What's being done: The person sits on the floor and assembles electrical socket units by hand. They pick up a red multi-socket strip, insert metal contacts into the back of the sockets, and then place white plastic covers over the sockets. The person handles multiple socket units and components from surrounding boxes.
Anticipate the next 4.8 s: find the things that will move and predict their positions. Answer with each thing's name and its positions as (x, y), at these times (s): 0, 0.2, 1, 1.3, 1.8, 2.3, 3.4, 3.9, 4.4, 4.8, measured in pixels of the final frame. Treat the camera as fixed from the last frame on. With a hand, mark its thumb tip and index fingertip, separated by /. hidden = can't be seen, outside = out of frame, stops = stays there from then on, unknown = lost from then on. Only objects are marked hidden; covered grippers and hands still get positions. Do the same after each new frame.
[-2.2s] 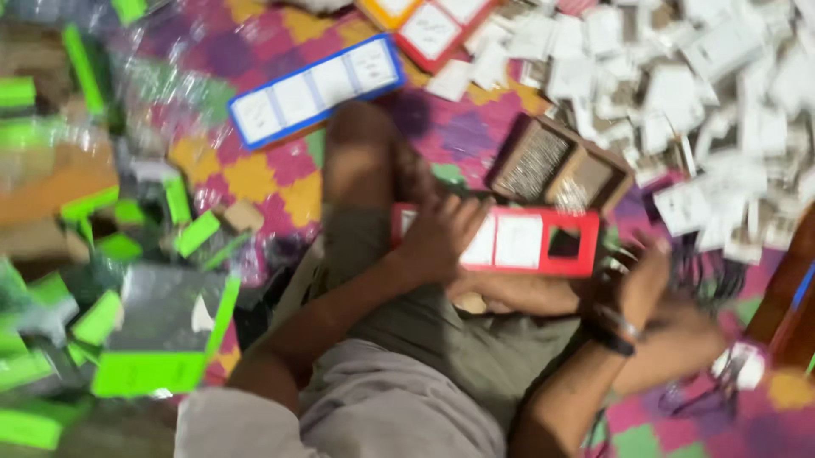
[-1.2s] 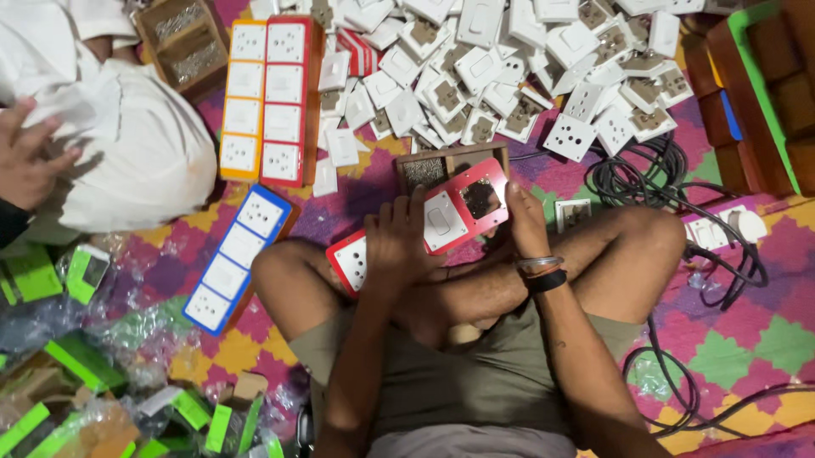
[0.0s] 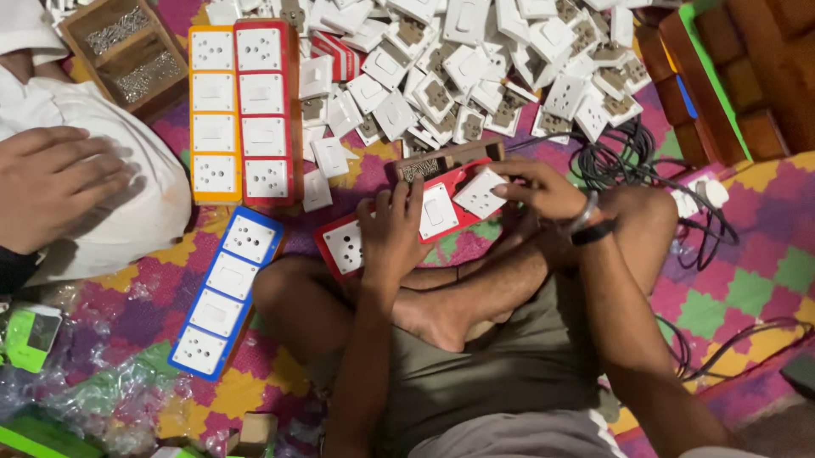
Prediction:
red four-gang switch plate: (410, 219) (409, 225) (407, 227) (411, 223) (387, 234) (392, 242) (388, 245) (382, 237) stops
white socket module: (483, 192) (479, 202) (471, 203) (464, 195) (411, 177) (412, 186) (417, 190) (401, 179) (402, 182) (407, 176)
left hand: (427, 242)/(415, 177) (424, 244)/(422, 185) (427, 245)/(418, 186) (432, 250)/(416, 185) (417, 246)/(368, 192) (423, 247)/(372, 202) (415, 252)/(370, 207) (410, 247)/(354, 207) (410, 245)/(359, 209) (413, 245)/(362, 206)
right hand: (501, 193)/(486, 170) (489, 198)/(469, 177) (485, 197)/(484, 173) (496, 185)/(492, 172) (468, 186)/(471, 174) (431, 206)/(436, 208) (452, 188)/(450, 183) (451, 166)/(448, 168) (433, 201)/(436, 196) (446, 188)/(448, 188)

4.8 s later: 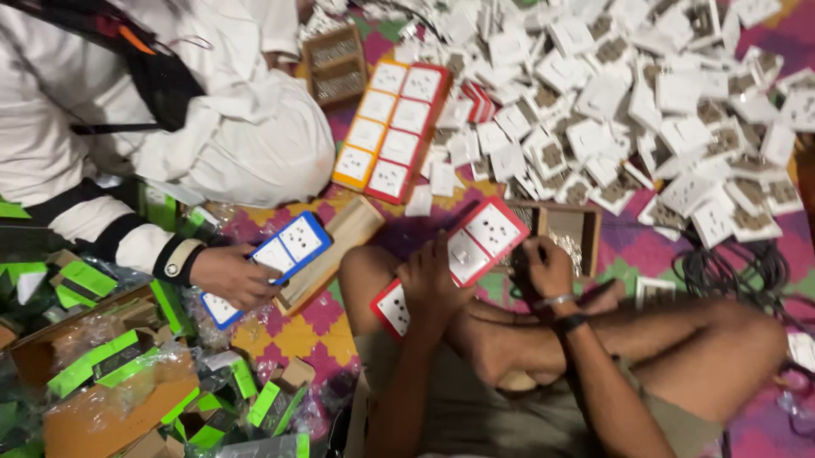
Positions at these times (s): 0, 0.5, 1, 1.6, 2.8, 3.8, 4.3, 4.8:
right hand: (524, 250)/(526, 252) (518, 245)/(515, 243) (522, 247)/(516, 250) (527, 246)/(523, 241) (492, 248)/(500, 250) (516, 237)/(506, 244) (521, 234)/(507, 246) (516, 229)/(505, 236)

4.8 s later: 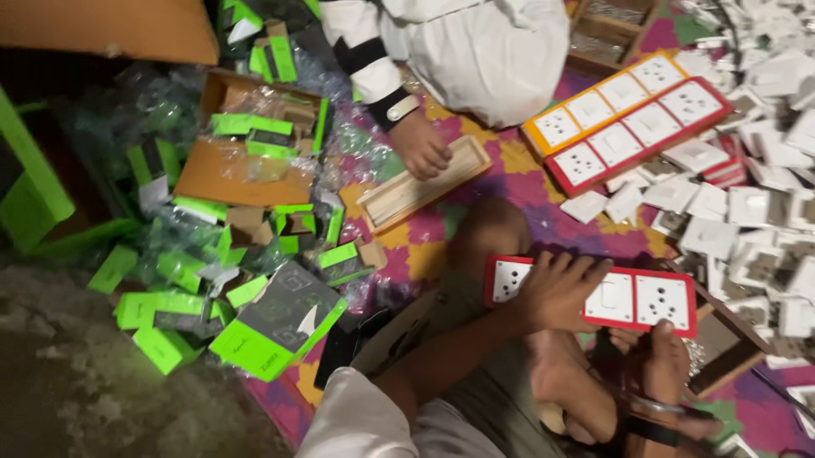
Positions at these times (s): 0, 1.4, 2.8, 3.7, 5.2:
red four-gang switch plate: (590, 296) (583, 295) (572, 295) (575, 301) (570, 313)
white socket module: (662, 303) (655, 304) (642, 302) (641, 309) (647, 329)
long open wooden box: (424, 183) (446, 188) (411, 197) (439, 165) (440, 206)
left hand: (595, 329)/(608, 260) (460, 212)/(437, 160) (415, 190)/(442, 182) (427, 201)/(425, 148) (591, 351)/(634, 283)
right hand: (667, 322)/(644, 316) (660, 326)/(638, 326) (652, 321)/(630, 322) (643, 333)/(622, 338) (711, 374)/(686, 372)

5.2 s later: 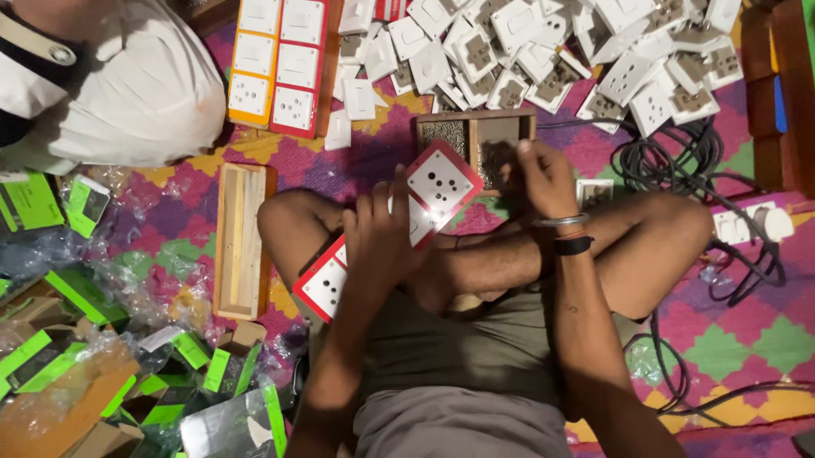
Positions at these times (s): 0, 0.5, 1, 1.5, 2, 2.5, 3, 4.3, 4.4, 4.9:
red four-gang switch plate: (387, 232) (418, 228) (410, 249) (414, 281) stops
white socket module: (441, 182) (453, 185) (427, 180) (443, 218) (444, 211) (453, 217) (452, 217) (448, 222) (451, 220) (455, 221)
left hand: (432, 233)/(395, 166) (466, 244)/(467, 187) (433, 238)/(448, 182) (427, 275)/(437, 231) (424, 277)/(433, 227) (423, 281)/(431, 229) (434, 250)/(442, 195) (436, 250)/(445, 196) (435, 250)/(445, 197) (434, 248)/(449, 203)
right hand: (519, 149)/(508, 162) (485, 177)/(475, 178) (549, 135)/(540, 144) (505, 179)/(506, 182) (476, 188)/(477, 184) (456, 197)/(455, 195) (454, 196)/(456, 193) (459, 190)/(462, 190) (462, 187)/(469, 190) (469, 186)/(473, 186)

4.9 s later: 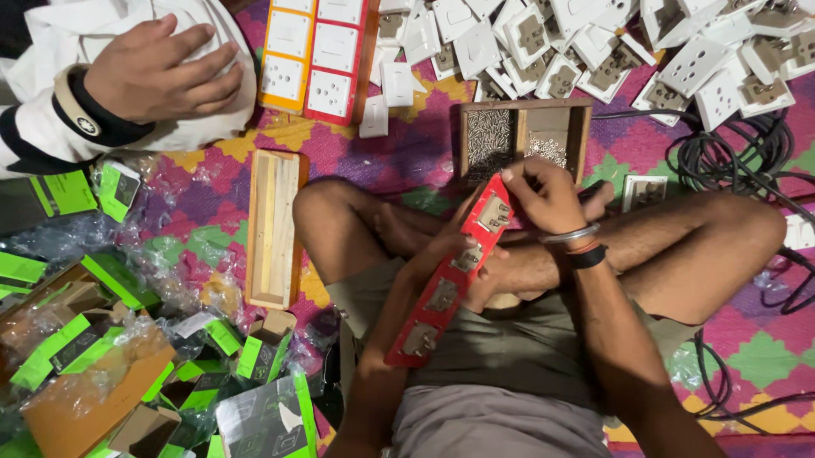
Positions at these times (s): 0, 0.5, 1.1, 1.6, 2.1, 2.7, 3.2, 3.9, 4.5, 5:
red four-gang switch plate: (450, 271) (454, 275) (453, 280) (456, 280) (452, 284) (450, 279) (455, 280) (462, 280) stops
white socket module: (493, 214) (497, 220) (497, 221) (501, 224) (499, 226) (493, 227) hidden hidden (508, 232) (509, 224)
left hand: (472, 244)/(486, 193) (464, 260)/(478, 211) (460, 254)/(464, 229) (464, 254)/(470, 227) (468, 253)/(475, 227) (468, 252)/(474, 225) (471, 252)/(479, 231) (476, 254)/(483, 230) (485, 257)/(490, 230) (482, 252)/(487, 225)
right hand: (509, 176)/(513, 176) (510, 190)/(509, 193) (544, 168)/(542, 158) (536, 179)/(530, 165) (504, 216)/(502, 208) (490, 231)/(489, 221) (494, 231)/(495, 219) (492, 225)/(502, 218) (507, 219)/(523, 219) (531, 204)/(536, 208)

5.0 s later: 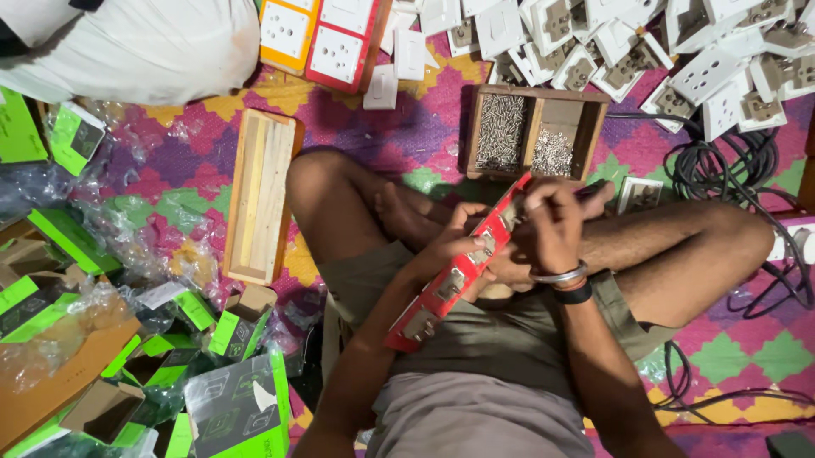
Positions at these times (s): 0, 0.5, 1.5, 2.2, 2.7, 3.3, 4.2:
red four-gang switch plate: (460, 263) (414, 259) (454, 260) (455, 260) (442, 242) (440, 239) (440, 232)
white socket module: (509, 216) (445, 186) (526, 250) (520, 241) (507, 215) (508, 214) (500, 198)
left hand: (481, 242)/(486, 215) (403, 226)/(421, 218) (478, 298)/(474, 216) (468, 287)/(449, 220) (460, 268)/(441, 201) (474, 260)/(452, 198) (460, 255)/(432, 192)
right hand: (535, 199)/(538, 202) (560, 173)/(559, 181) (553, 256)/(547, 258) (501, 152)/(510, 133) (487, 142)/(488, 137) (497, 222)/(502, 206) (505, 134)/(507, 126)

